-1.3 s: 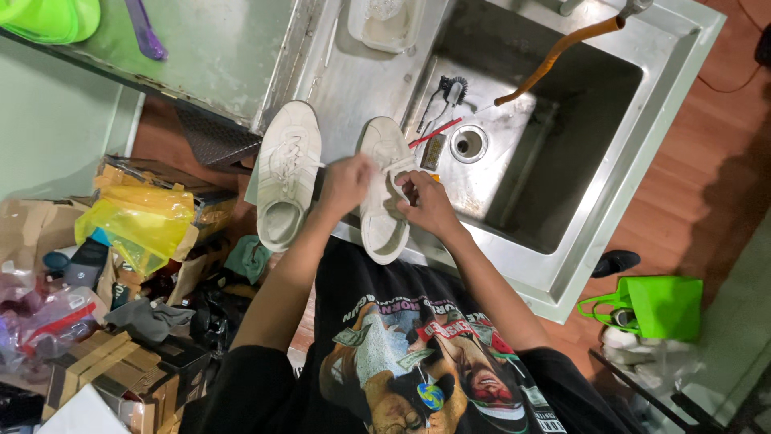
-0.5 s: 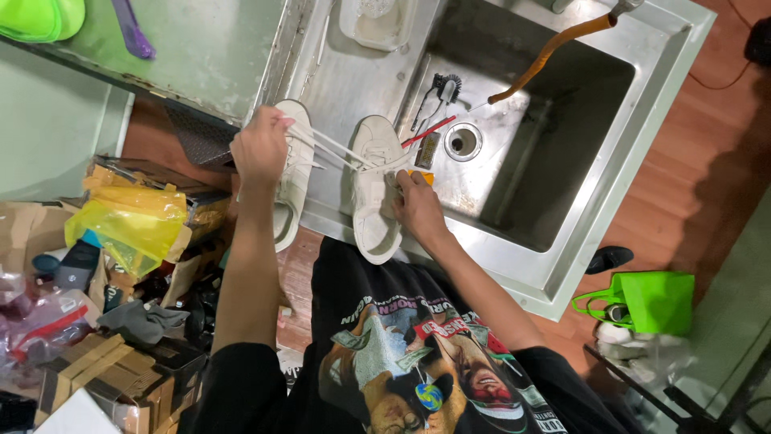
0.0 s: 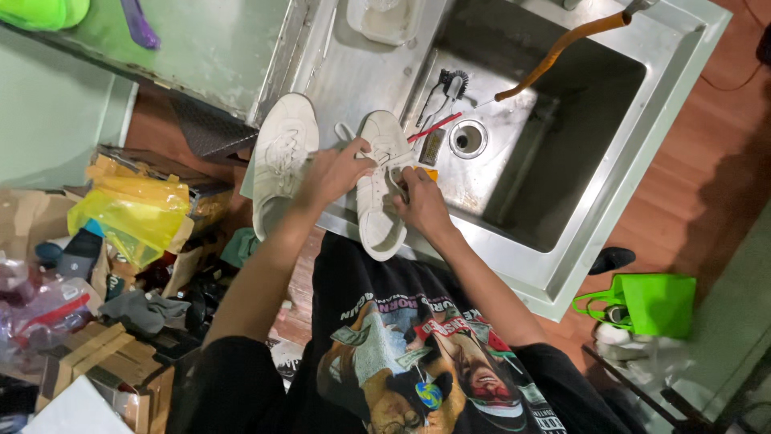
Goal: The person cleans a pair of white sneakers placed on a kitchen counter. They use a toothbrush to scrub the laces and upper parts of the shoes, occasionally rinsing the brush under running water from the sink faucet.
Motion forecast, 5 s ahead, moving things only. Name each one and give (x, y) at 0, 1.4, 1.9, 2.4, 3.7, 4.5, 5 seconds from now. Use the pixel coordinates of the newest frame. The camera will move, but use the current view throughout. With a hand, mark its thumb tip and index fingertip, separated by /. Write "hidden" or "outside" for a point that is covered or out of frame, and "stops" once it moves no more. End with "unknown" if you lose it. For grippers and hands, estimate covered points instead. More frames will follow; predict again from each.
white shoelace: (376, 157) (344, 148) (334, 146) (373, 158) (361, 159) (355, 165) (344, 169)
left hand: (372, 171)/(368, 171) (291, 127)/(260, 108) (384, 181)/(373, 160) (360, 176)/(375, 173) (345, 153)/(346, 165) (321, 157)/(324, 172) (252, 155)/(240, 168)
right hand: (397, 199)/(399, 184) (402, 199)/(407, 185) (410, 194)/(412, 182) (417, 186)/(394, 163) (406, 189)/(401, 172) stops

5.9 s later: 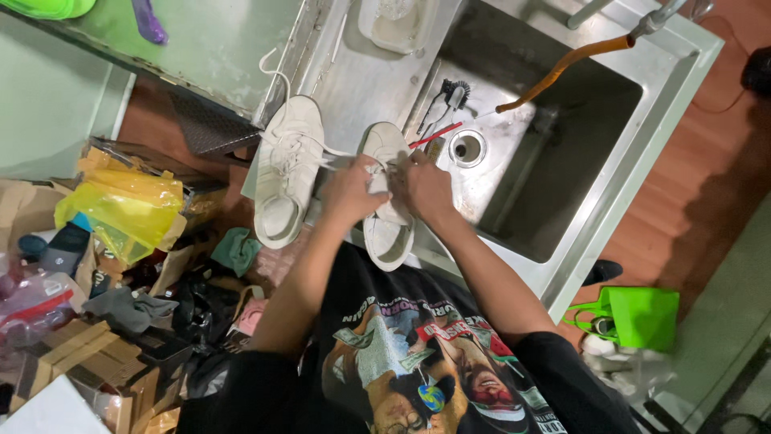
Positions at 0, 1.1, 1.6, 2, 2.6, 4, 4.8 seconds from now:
white shoelace: (383, 166) (387, 173) (393, 170) (399, 170) (420, 178) (411, 165) (394, 147)
left hand: (392, 198)/(375, 165) (372, 190)/(381, 174) (368, 178)/(377, 169) (368, 178)/(376, 165) (378, 179)/(387, 139) (353, 182)/(359, 162) (355, 180)/(354, 160)
right hand: (398, 187)/(402, 173) (405, 171)/(409, 179) (416, 177)/(417, 181) (415, 183)/(429, 185) (444, 193)/(449, 186) (491, 151)/(491, 151) (485, 131)/(486, 133)

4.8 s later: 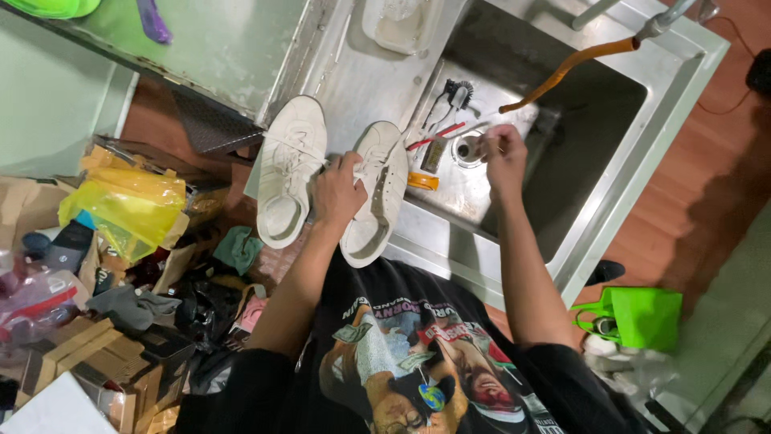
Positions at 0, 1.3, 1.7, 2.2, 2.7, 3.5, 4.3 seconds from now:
white shoelace: (398, 148) (375, 162) (373, 198) (381, 168) (374, 180) (376, 167) (381, 160)
left hand: (358, 181)/(358, 161) (364, 157)/(363, 151) (384, 250)/(384, 250) (372, 188)/(371, 164) (373, 191)/(359, 162) (378, 187)/(363, 162) (379, 181)/(365, 152)
right hand: (489, 132)/(490, 134) (381, 180)/(375, 152) (369, 182)/(377, 170) (386, 143)/(389, 162) (366, 164)/(363, 164) (378, 144)/(379, 164) (408, 129)/(403, 142)

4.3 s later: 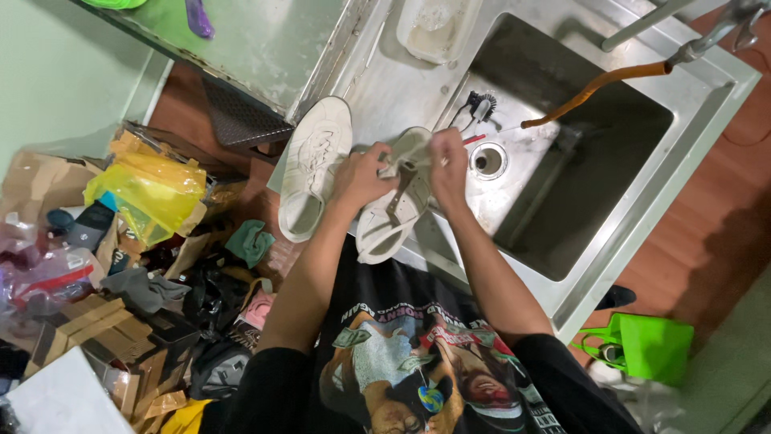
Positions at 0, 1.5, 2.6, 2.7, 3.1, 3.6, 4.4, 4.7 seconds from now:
white shoelace: (407, 163) (408, 152) (399, 167) (401, 169) (406, 120) (416, 178) (396, 208) (385, 218)
left hand: (402, 183)/(390, 154) (358, 215)/(373, 170) (374, 199)/(383, 180) (378, 197)/(386, 178) (384, 190)/(389, 182) (401, 181)/(403, 167) (409, 179)/(400, 172) (405, 166)/(401, 165)
right hand: (436, 134)/(430, 147) (451, 98)/(446, 100) (393, 164)/(394, 159) (399, 165)/(397, 158) (406, 111)/(405, 113) (439, 179)/(434, 163) (373, 257)/(377, 244) (422, 207)/(426, 187)

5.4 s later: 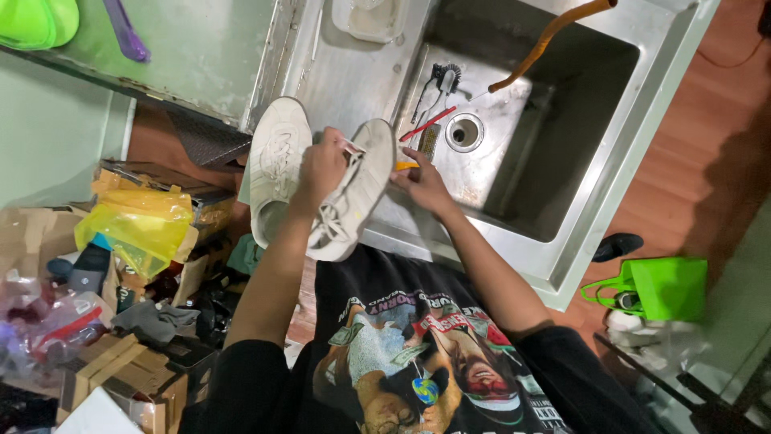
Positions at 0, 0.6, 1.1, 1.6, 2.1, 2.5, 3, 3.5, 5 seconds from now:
white sneaker: (358, 190) (343, 184) (329, 174) (336, 168) (363, 168) (352, 163) (356, 160) (353, 162) (370, 169)
white shoelace: (336, 207) hidden hidden hidden (340, 207) (329, 203) (324, 200) (329, 136) (342, 122)
left hand: (344, 146)/(341, 143) (339, 137)/(341, 140) (325, 127)/(338, 132) (306, 137)/(324, 134) (335, 129)/(333, 129) (334, 135)/(335, 131) (339, 133)/(341, 119) (344, 116)/(334, 104) (319, 93)/(318, 88)
right hand: (388, 179)/(400, 151) (383, 204)/(384, 150) (416, 187)/(410, 157) (410, 197)/(402, 178) (377, 203)/(394, 170) (384, 203)/(386, 170) (383, 204)/(388, 173) (372, 212)/(390, 169) (397, 199)/(391, 174)

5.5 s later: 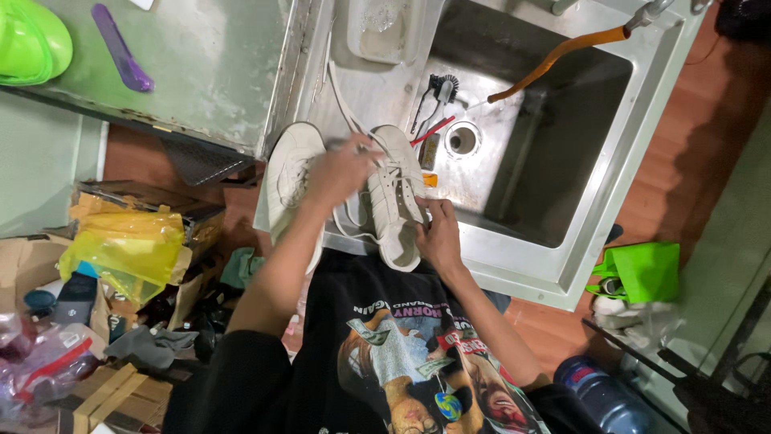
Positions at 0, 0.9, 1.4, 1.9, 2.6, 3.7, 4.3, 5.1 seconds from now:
white sneaker: (396, 198) (394, 206) (399, 206) (395, 207) (389, 201) (390, 202) (384, 205) (381, 203)
white shoelace: (369, 145) (363, 142) (373, 141) (396, 162) (404, 163) (396, 149) (407, 161) (399, 161)
left hand: (376, 167)/(383, 160) (394, 193)/(386, 162) (388, 187)/(385, 163) (382, 184)/(394, 162) (381, 170)/(398, 157) (385, 173)/(389, 160) (378, 178)/(383, 168) (368, 176)/(375, 165)
right hand: (420, 226)/(418, 199) (403, 185)/(399, 166) (411, 179)/(413, 163) (412, 175)/(419, 178) (428, 166)/(425, 171) (509, 143)/(505, 146) (451, 164)/(448, 156) (444, 164)/(440, 148)

